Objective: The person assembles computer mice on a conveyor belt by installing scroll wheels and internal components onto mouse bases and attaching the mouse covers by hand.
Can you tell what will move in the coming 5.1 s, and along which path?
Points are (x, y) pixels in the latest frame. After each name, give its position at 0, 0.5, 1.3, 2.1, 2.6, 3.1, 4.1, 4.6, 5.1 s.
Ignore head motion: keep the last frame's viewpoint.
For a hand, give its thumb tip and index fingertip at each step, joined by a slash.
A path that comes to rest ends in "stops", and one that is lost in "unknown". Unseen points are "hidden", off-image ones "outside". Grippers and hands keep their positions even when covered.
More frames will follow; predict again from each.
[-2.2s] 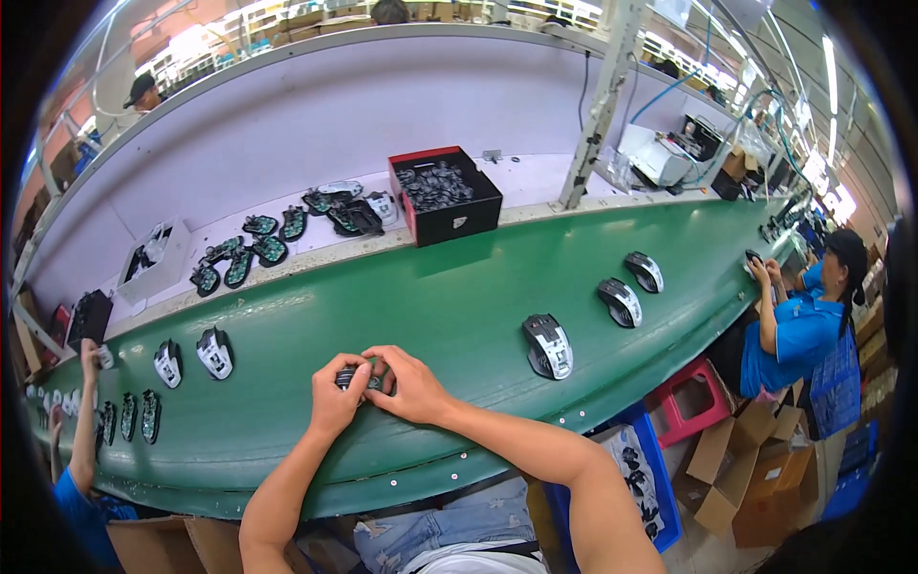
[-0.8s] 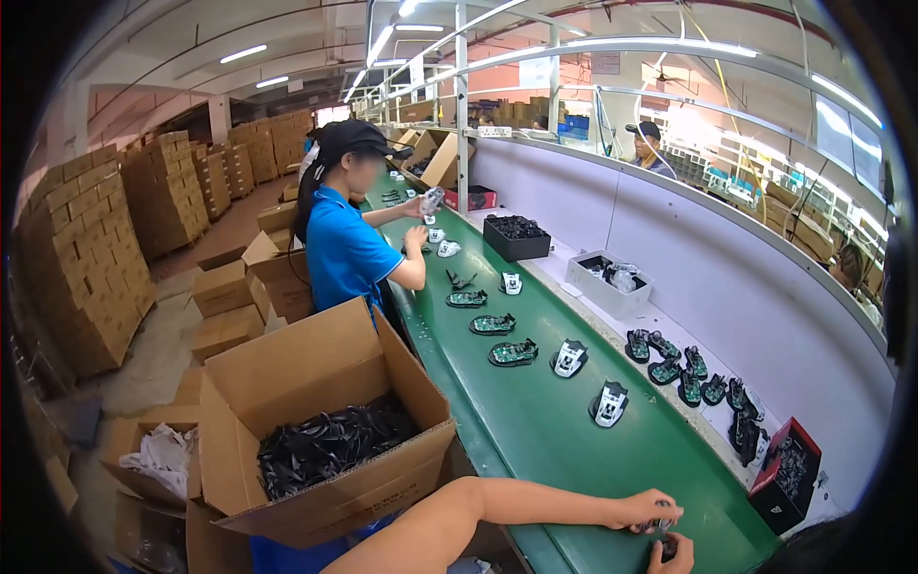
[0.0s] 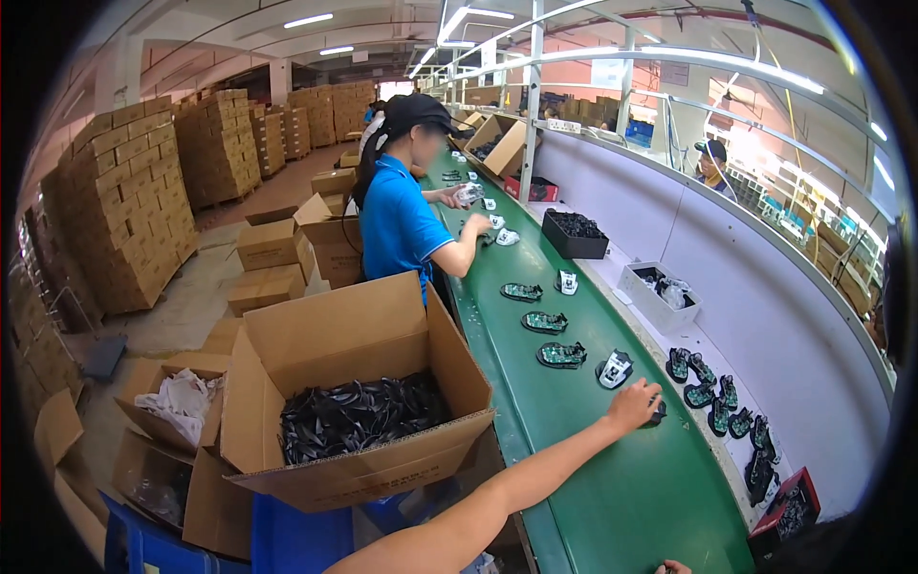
black and white mouse cover: (653, 412) (657, 418) (701, 561) stops
black and white mouse cover: (614, 370) (614, 370) (614, 370) (627, 377) (646, 398) (681, 482) (679, 516) stops
mouse base with green circuit board: (521, 293) (521, 293) (521, 293) (521, 293) (521, 293) (521, 293) (526, 300) (533, 306) (539, 308)
handful of black scroll wheels: (658, 437) (638, 405) (672, 502) hidden hidden hidden hidden hidden hidden
black scroll wheel: (666, 572) outside outside outside outside outside outside outside outside
left hand: (658, 398)/(656, 391) (644, 409)/(636, 406) (675, 509)/(686, 500) (616, 379)/(617, 361) (628, 397)/(637, 379) (659, 482)/(678, 468) (549, 320)/(547, 315) (519, 307)/(517, 303) (529, 312)/(526, 306)
right hand: (661, 567)/(670, 560) outside/(670, 562) outside/(689, 570) outside/(694, 560) outside/(693, 563) outside/(697, 566) outside/(698, 570) outside outside

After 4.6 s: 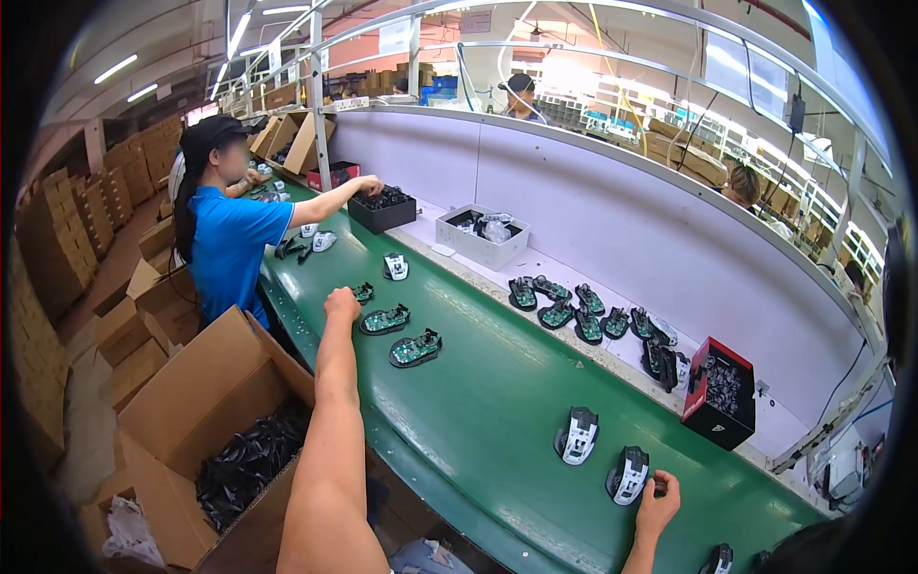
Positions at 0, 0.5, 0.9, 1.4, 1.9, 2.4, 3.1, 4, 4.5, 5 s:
mouse base with green circuit board: (416, 349) (416, 349) (416, 349) (416, 349) (453, 381) (513, 418) (535, 442) (583, 509) stops
mouse base with green circuit board: (384, 320) (384, 320) (384, 320) (384, 320) (425, 359) (468, 408) (487, 445) (532, 505) stops
mouse base with green circuit board: (360, 296) (365, 295) (368, 296) (378, 303) (421, 325) (474, 357) (514, 390) (523, 406) (556, 444) (556, 444)
handful of black scroll wheels: hidden hidden hidden hidden hidden hidden hidden (523, 375) (554, 395) (590, 417)
black scroll wheel: (660, 486) (662, 487) (667, 491) (668, 489) (666, 486) (669, 487) (674, 483) (561, 391) (570, 430) (608, 478)
left hand: (349, 301)/(346, 298) (359, 302)/(355, 297) (353, 294)/(350, 290) (368, 305)/(365, 299) (410, 326)/(407, 320) (460, 361)/(458, 350) (502, 387)/(497, 381) (528, 372)/(526, 366) (552, 406)/(545, 402) (604, 423)/(602, 419)
right hand: (651, 484)/(657, 475) (653, 483)/(659, 475) (659, 487)/(665, 481) (662, 486)/(666, 481) (658, 483)/(661, 479) (660, 481)/(665, 475) (665, 477)/(669, 471) (547, 385)/(553, 383) (555, 424)/(560, 422) (593, 470)/(595, 466)

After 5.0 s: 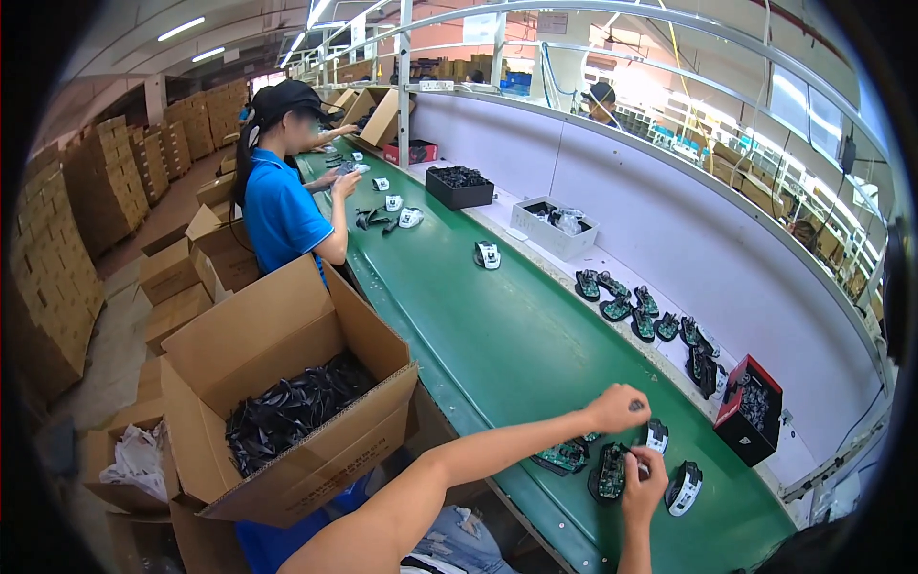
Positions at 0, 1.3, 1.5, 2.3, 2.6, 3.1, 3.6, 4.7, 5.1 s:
black and white mouse cover: (684, 488) (684, 488) (684, 488) (684, 488) (684, 488) (684, 488) (684, 488) (684, 488) (706, 492)
handful of black scroll wheels: (635, 406) hidden hidden hidden hidden hidden (624, 479) (622, 474) (624, 460)
black scroll wheel: (643, 468) (636, 491) (643, 498) (647, 482) (644, 480) (649, 482) (644, 479) (640, 483) (643, 490)
left hand: (647, 414)/(645, 410) (616, 475)/(623, 462) (617, 483)/(625, 472) (614, 472)/(621, 462) (614, 480)/(621, 471) (620, 476)/(624, 467) (632, 485)/(633, 476) (627, 479)/(632, 472) (629, 463)/(633, 457)
right hand: (630, 458)/(633, 454) (626, 489)/(633, 475) (633, 494)/(638, 480) (643, 485)/(650, 471) (642, 482)/(647, 470) (659, 479)/(649, 472) (646, 482)/(648, 474) (641, 493)/(652, 470) (695, 501)/(716, 485)

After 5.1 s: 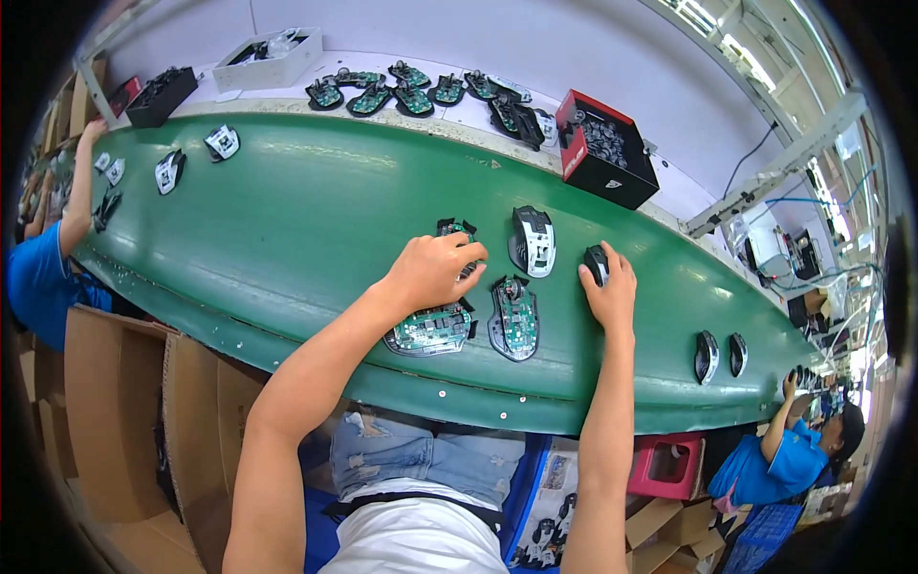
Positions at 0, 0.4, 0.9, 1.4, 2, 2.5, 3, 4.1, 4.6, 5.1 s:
black and white mouse cover: (597, 265) (526, 309) (512, 305) (515, 324) (526, 327) (627, 329) stops
mouse base with green circuit board: (514, 320) (514, 320) (506, 331) (499, 342) (511, 346) hidden hidden hidden hidden hidden
handful of black scroll wheels: (468, 268) (464, 259) (469, 259) (473, 247) (424, 204) (427, 213) (443, 227) (455, 259) (459, 263) (465, 266)
black scroll wheel: hidden hidden hidden hidden hidden hidden hidden (497, 302) (543, 306) (550, 304)
left hand: (475, 268)/(476, 260) (472, 258)/(471, 249) (477, 258)/(469, 251) (476, 253)/(469, 243) (437, 201)/(431, 201) (441, 211)/(438, 210) (470, 224)/(469, 236) (484, 256)/(469, 267) (484, 262)/(465, 260) (487, 267)/(469, 264)
right hand: (588, 268)/(603, 243) (521, 309)/(530, 274) (512, 302)/(520, 274) (533, 291)/(524, 282) (524, 295)/(520, 283) (476, 335)/(493, 300) (538, 280)/(536, 255) (500, 302)/(503, 287) (547, 308)/(551, 300) (557, 295)/(555, 297)

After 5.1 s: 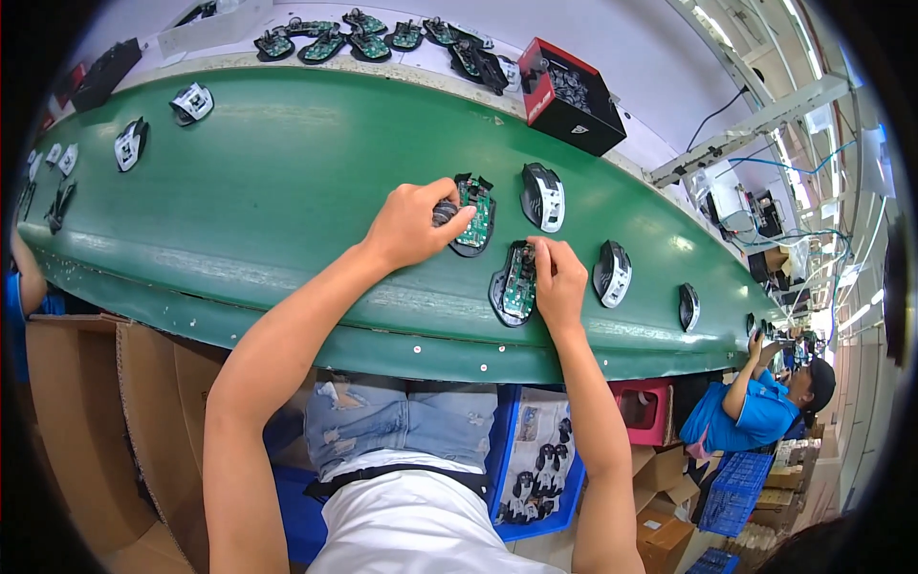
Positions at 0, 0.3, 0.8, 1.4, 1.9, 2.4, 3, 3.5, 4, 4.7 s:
black and white mouse cover: (542, 197) (542, 197) (539, 187) (528, 275) (537, 274) (542, 269) (545, 264) (545, 268) (610, 283) (610, 283)
handful of black scroll wheels: (445, 212) (439, 216) (436, 212) (432, 206) (439, 213) (454, 212) (440, 213) (437, 218) (429, 235) (424, 238)
right hand: (539, 242)/(536, 245) (542, 228)/(545, 235) (528, 189)/(539, 165) (523, 269)/(543, 242) (541, 243)/(532, 225) (549, 239)/(542, 223) (534, 258)/(537, 235) (541, 269)/(541, 241) (540, 248)/(555, 221) (534, 202)/(539, 189)

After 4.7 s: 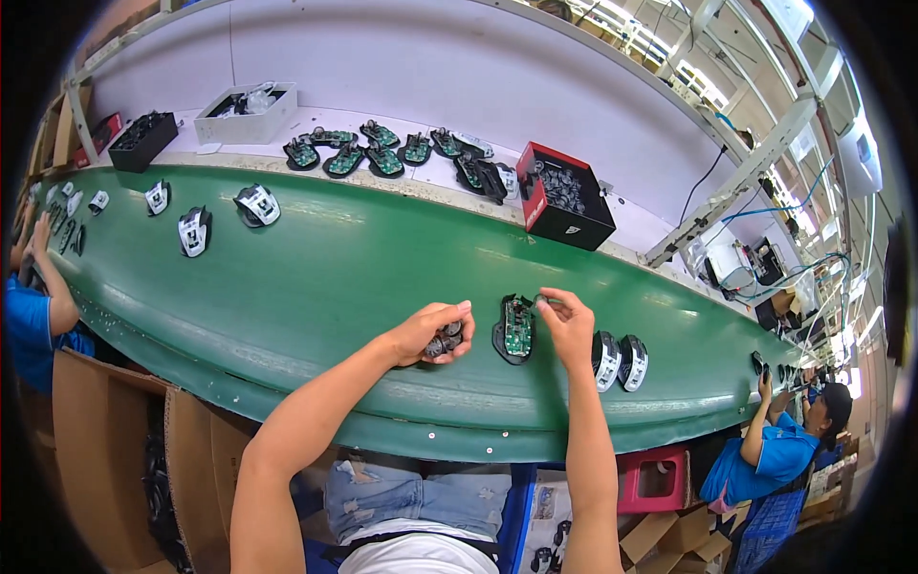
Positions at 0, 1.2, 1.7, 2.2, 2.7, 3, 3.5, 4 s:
black and white mouse cover: (257, 205) (257, 205) (257, 205) (257, 205) (257, 205) (257, 205) (276, 211) (571, 306)
handful of black scroll wheels: (443, 340) (441, 343) (439, 344) (438, 348) (437, 345) (433, 292) (455, 308) (442, 303)
black scroll wheel: (546, 301) (525, 305) (521, 304) (526, 305) (534, 309) (539, 311) (548, 316) (548, 316)
left hand: (467, 303)/(466, 339) (466, 304)/(462, 338) (460, 304)/(456, 337) (461, 314)/(457, 342) (459, 303)/(455, 329) (453, 287)/(442, 289) (476, 306)/(459, 307) (463, 300)/(447, 303)
right hand: (538, 302)/(542, 290) (530, 302)/(528, 294) (528, 281)/(530, 288) (522, 307)/(518, 295) (524, 304)/(530, 287) (416, 249)/(414, 231) (281, 220)/(289, 192) (575, 310)/(587, 282)

